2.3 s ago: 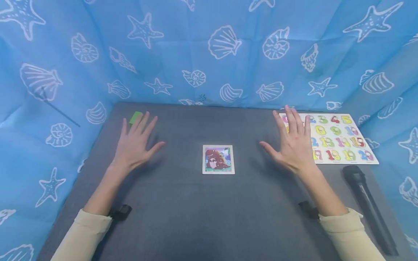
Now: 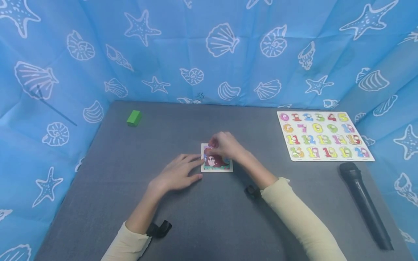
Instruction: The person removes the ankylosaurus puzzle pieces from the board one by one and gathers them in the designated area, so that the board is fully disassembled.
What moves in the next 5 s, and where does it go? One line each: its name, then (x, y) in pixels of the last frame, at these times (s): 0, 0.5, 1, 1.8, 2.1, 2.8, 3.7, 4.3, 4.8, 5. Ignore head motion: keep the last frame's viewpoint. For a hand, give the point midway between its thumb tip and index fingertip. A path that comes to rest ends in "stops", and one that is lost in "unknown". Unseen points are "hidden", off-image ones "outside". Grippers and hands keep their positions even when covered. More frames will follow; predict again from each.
pink and red corner puzzle piece: (208, 149) (208, 149) (208, 150) (208, 150) (208, 150) (209, 150) (208, 148) (220, 143) (239, 140) (241, 141)
right hand: (212, 151) (212, 149) (212, 149) (213, 151) (213, 151) (212, 151) (210, 149) (225, 144) (244, 140) (246, 140)

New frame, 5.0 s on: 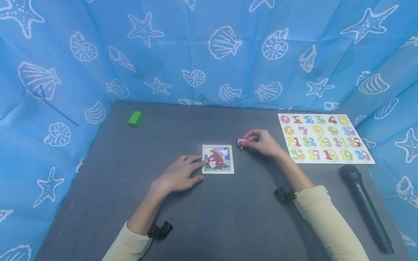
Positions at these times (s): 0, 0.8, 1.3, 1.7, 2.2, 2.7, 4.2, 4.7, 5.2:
right hand: (247, 142) (247, 144) (245, 144) (240, 145) (227, 148) (217, 151) stops

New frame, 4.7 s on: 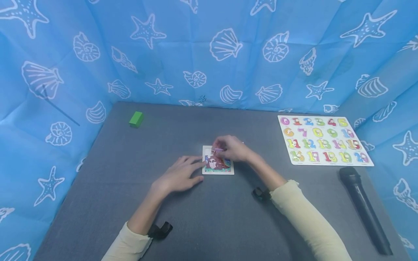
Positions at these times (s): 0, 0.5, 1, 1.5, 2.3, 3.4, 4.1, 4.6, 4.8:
pink edge puzzle piece with spikes: (218, 151) (220, 148) (230, 146) (247, 141) (251, 143) stops
right hand: (218, 153) (219, 150) (230, 148) (247, 142) (252, 144) (253, 143) (234, 149) (226, 154) (226, 155)

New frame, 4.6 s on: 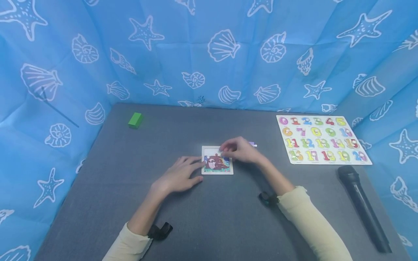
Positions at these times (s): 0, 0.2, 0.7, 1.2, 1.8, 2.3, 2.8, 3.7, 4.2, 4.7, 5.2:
purple and white corner puzzle piece: (225, 152) (225, 152) (225, 153) (225, 152) (224, 151) (225, 149) (237, 147) (260, 141) (261, 144) stops
right hand: (225, 154) (225, 155) (225, 155) (226, 156) (225, 153) (227, 152) (238, 149) (262, 141) stops

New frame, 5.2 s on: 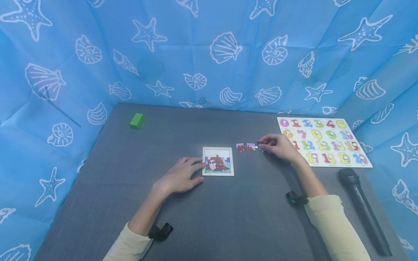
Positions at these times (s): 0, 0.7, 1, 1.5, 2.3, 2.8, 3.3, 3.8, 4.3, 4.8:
right hand: (264, 145) (252, 146) (240, 151) (222, 156) (211, 160) (211, 161) (211, 160) (211, 161) (211, 161) (218, 157)

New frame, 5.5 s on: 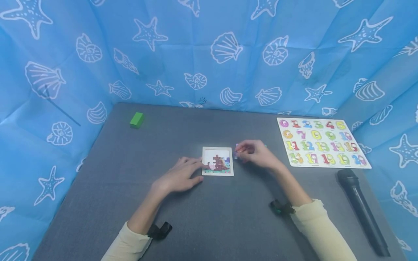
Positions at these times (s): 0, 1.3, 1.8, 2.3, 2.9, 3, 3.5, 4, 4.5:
right hand: (241, 154) (243, 157) (244, 156) (244, 156) (243, 156) (242, 156) (229, 157) (221, 160) (221, 161)

